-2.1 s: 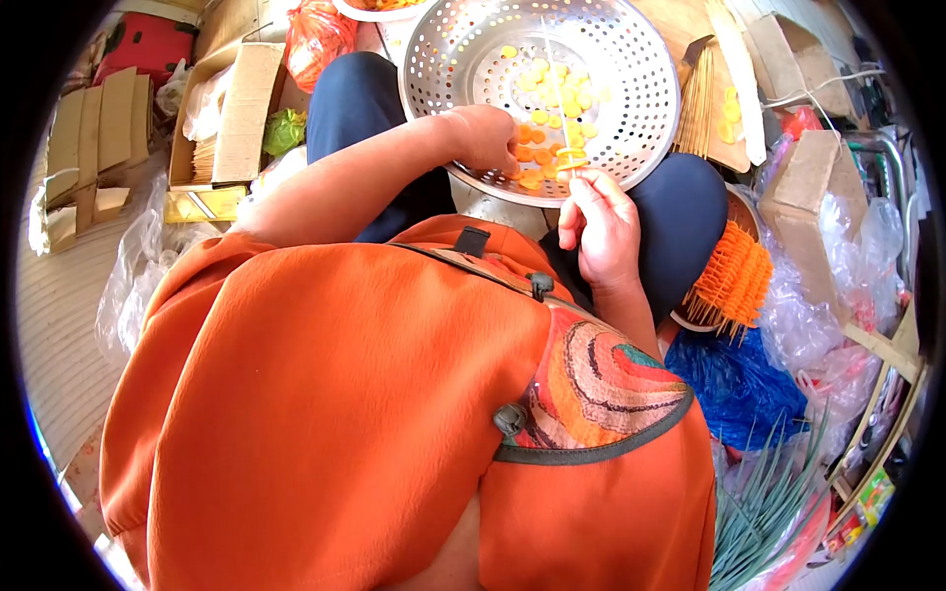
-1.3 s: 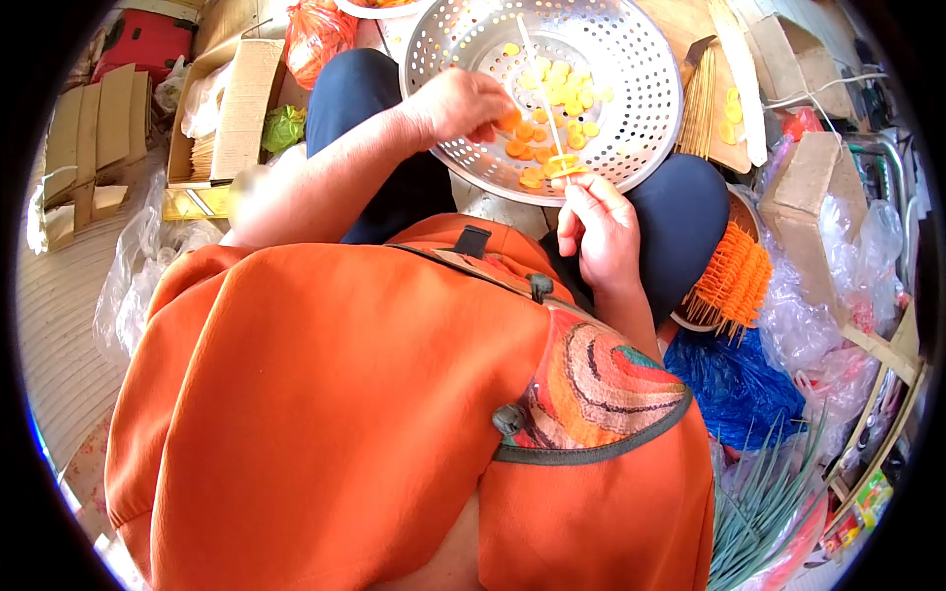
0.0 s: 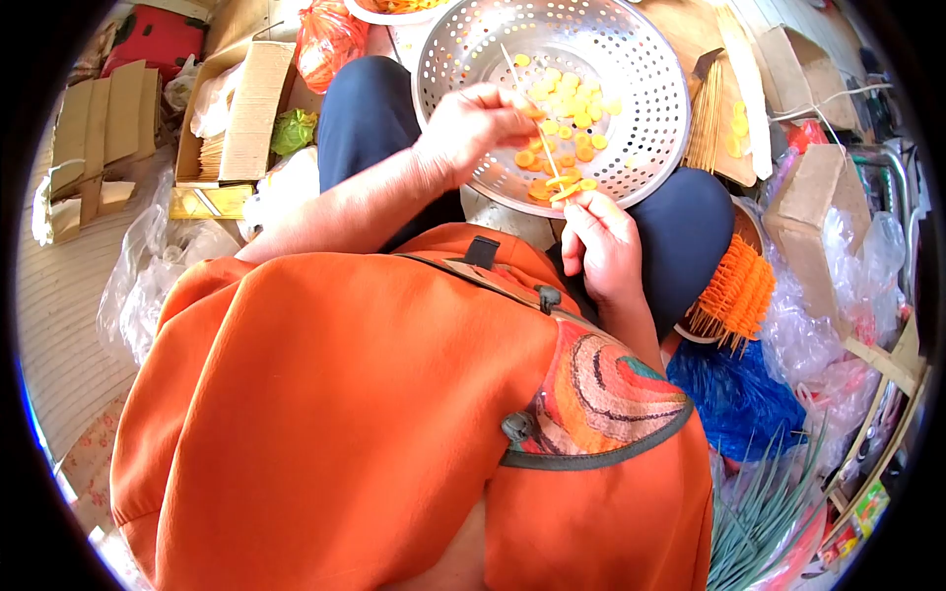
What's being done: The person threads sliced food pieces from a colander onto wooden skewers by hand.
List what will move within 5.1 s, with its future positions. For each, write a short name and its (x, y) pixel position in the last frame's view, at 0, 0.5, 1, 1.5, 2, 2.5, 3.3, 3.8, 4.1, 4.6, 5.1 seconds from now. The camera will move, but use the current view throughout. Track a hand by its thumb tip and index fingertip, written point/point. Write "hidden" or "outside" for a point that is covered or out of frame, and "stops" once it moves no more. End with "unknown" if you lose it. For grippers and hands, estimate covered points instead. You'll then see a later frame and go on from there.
wooden skewer with carrot slices: (542, 136) (558, 131) (573, 127) (560, 129) (534, 138) (530, 138) (535, 137) (549, 136) (557, 135) (569, 128) (581, 129)
round carrot slice: (531, 114) (569, 165) hidden hidden hidden hidden hidden hidden hidden hidden hidden
round carrot slice: hidden hidden hidden hidden (495, 60) (486, 44) (512, 79) (544, 126) (551, 120) (566, 113) (580, 108)
left hand: (526, 116)/(529, 112) (563, 164)/(567, 158) (527, 154)/(534, 144) (517, 110)/(519, 113) (490, 62)/(492, 58) (481, 45)/(486, 41) (508, 86)/(509, 83) (537, 130)/(538, 126) (532, 136)/(534, 130) (532, 147)/(535, 146) (526, 148)/(532, 145)

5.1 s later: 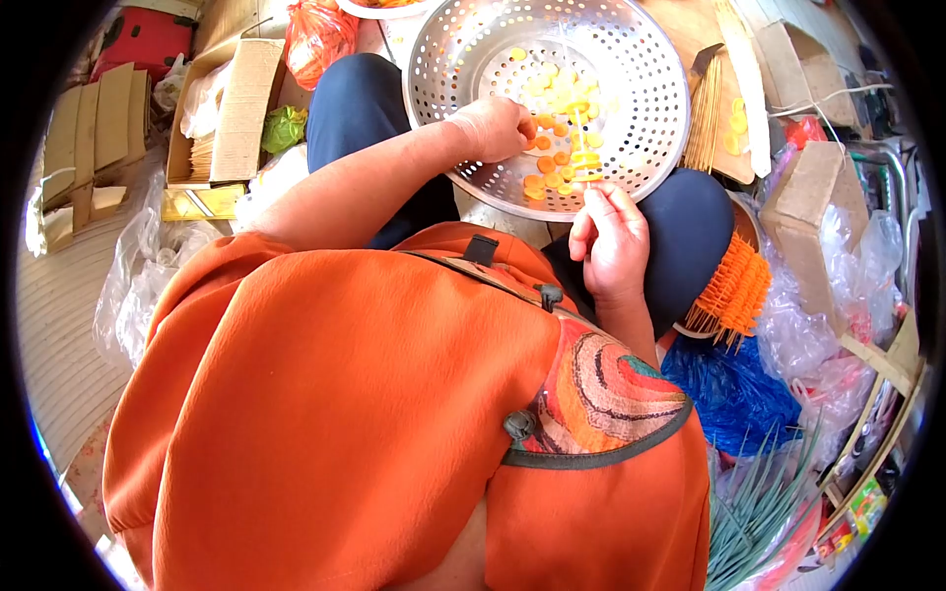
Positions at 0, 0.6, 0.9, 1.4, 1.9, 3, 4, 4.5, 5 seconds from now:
wooden skewer with carrot slices: (578, 130) (580, 130) (578, 130) (558, 132) (524, 137) (522, 138) (537, 131) (540, 137) (544, 140)
round carrot slice: (576, 108) (576, 108) (574, 107) (554, 115) (519, 129) (518, 131) (532, 123) (536, 126) (558, 168)
round carrot slice: hidden hidden hidden hidden (481, 48) (475, 41) (520, 88) (534, 119) (556, 159)
left hand: (521, 146)/(526, 143) (513, 176)/(519, 176) (501, 191)/(499, 185) (504, 134)/(507, 133) (475, 50)/(478, 48) (465, 43)/(471, 38) (508, 84)/(512, 85) (531, 115)/(532, 114) (546, 153)/(547, 151)
right hand: (592, 190)/(578, 188) (594, 189)/(577, 188) (591, 189)/(575, 188) (582, 197)/(567, 195) (561, 211)/(547, 213) (558, 209)/(545, 212) (563, 201)/(551, 200) (563, 205)/(552, 204) (563, 211)/(550, 212)

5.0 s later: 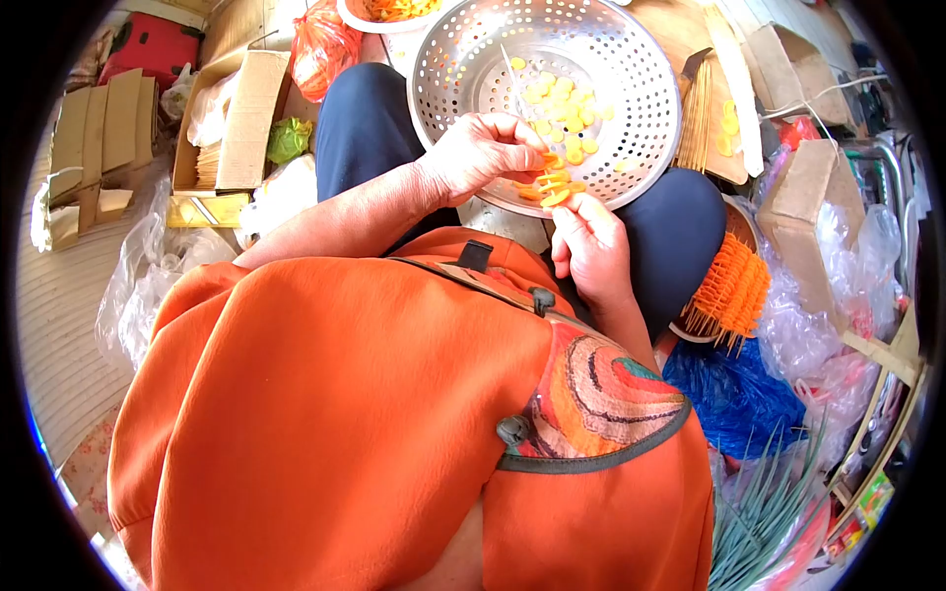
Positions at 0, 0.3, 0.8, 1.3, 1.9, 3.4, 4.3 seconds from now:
wooden skewer with carrot slices: (538, 142) (539, 142) (572, 136) (551, 138) (526, 142) (546, 143) (558, 137)
round carrot slice: hidden hidden hidden hidden (485, 51) (551, 155) hidden
left hand: (540, 154)/(541, 153) (544, 161)/(544, 159) (536, 114)/(540, 112) (535, 170)/(539, 159) (478, 53)/(483, 49) (541, 149)/(544, 147) (521, 174)/(527, 170)
right hand: (557, 210)/(546, 211) (558, 209)/(548, 211) (580, 197)/(565, 200) unknown

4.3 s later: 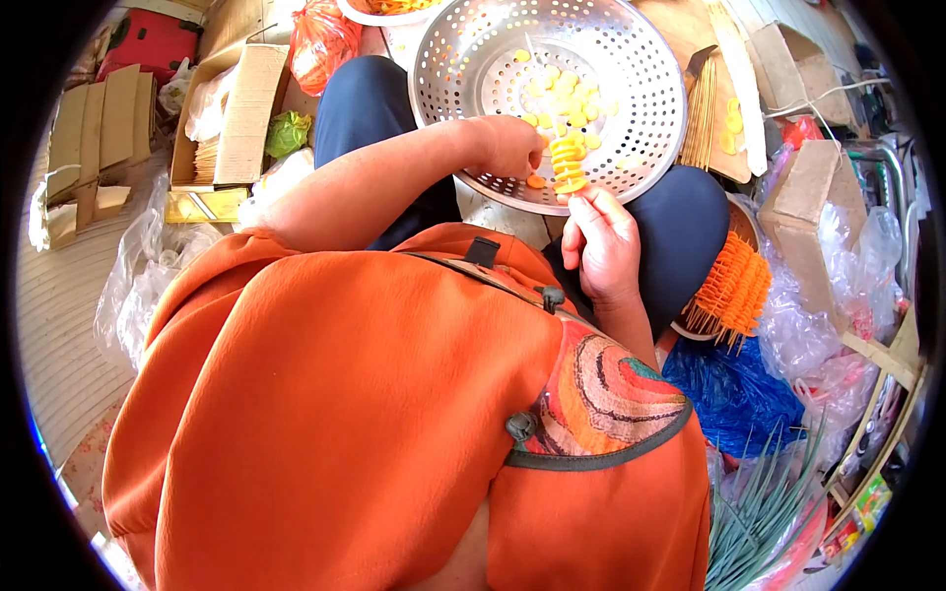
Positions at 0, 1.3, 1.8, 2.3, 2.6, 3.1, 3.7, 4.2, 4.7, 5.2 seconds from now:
wooden skewer with carrot slices: (562, 133) (526, 140) (546, 134) (561, 130) (549, 133) (532, 138) (529, 137) (529, 139) (549, 137) (603, 126)
round carrot slice: hidden (482, 49) (521, 107) hidden hidden hidden hidden hidden hidden hidden
round carrot slice: hidden hidden hidden hidden (515, 84) (497, 59) (483, 40) (483, 41) (551, 143) hidden
left hand: (523, 170)/(529, 166) (478, 52)/(486, 49) (519, 113)/(524, 107) (534, 148)/(539, 141) (520, 100)/(521, 100) (488, 61)/(496, 61) (474, 42)/(483, 37) (478, 45)/(483, 39) (545, 134)/(547, 135) (551, 96)/(553, 93)
right hand: (577, 199)/(562, 201) (557, 208)/(545, 211) (572, 199)/(558, 201) (581, 199)/(566, 198) (572, 202)/(559, 202) (561, 205)/(549, 207) (561, 207)/(549, 208) (559, 207)/(549, 209) (570, 200)/(558, 202) (607, 191)/(590, 190)

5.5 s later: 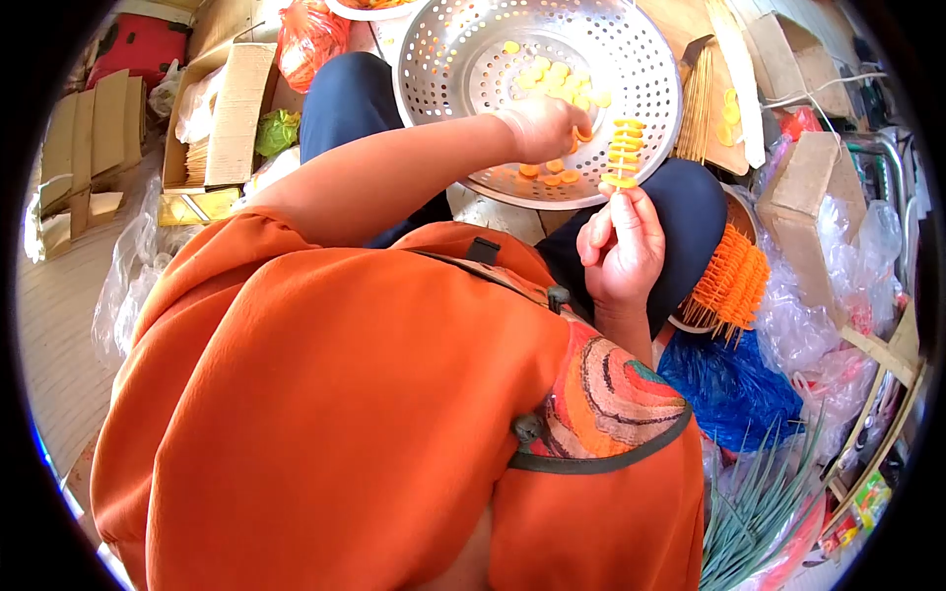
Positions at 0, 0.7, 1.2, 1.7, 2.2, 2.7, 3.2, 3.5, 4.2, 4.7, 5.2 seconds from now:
wooden skewer with carrot slices: (628, 127) (536, 125) (518, 131) (531, 127) (544, 128) (609, 119) (598, 118) (592, 117) (518, 124) (518, 134) (529, 135)
round carrot slice: (582, 133) (499, 37) (468, 25) (521, 104) (543, 123) hidden hidden hidden hidden hidden hidden
round carrot slice: hidden hidden hidden hidden hidden hidden hidden hidden (476, 32) (472, 38) (525, 123)
left hand: (570, 140)/(578, 135) (501, 40)/(499, 41) (464, 26)/(467, 24) (508, 105)/(515, 101) (528, 122)/(533, 121) (560, 116)/(566, 112) (556, 137)/(557, 129) (552, 137)/(561, 130) (472, 35)/(474, 33) (467, 41)/(470, 34) (519, 119)/(521, 116)
right hand: (622, 194)/(606, 189) (566, 195)/(549, 194) (556, 203)/(541, 204) (558, 197)/(544, 198) (565, 191)/(550, 193) (607, 187)/(590, 183) unknown

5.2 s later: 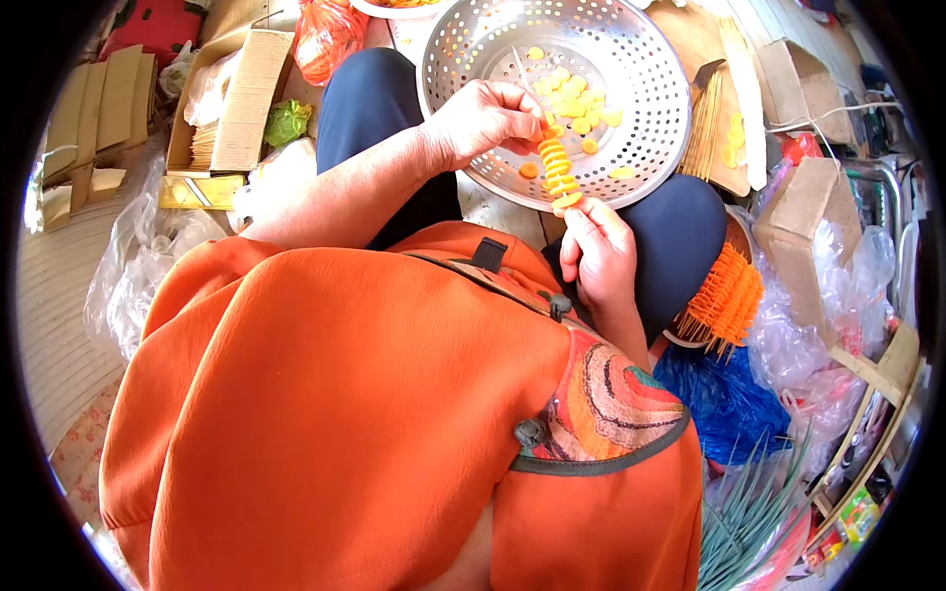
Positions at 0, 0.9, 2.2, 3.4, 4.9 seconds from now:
wooden skewer with carrot slices: (550, 145) (576, 142) (537, 146) hidden (581, 135)
round carrot slice: hidden hidden (495, 41) (553, 132) hidden
left hand: (541, 129)/(543, 126) (541, 118)/(542, 117) (488, 43)/(494, 40) (546, 127)/(546, 126) (548, 120)/(544, 120)

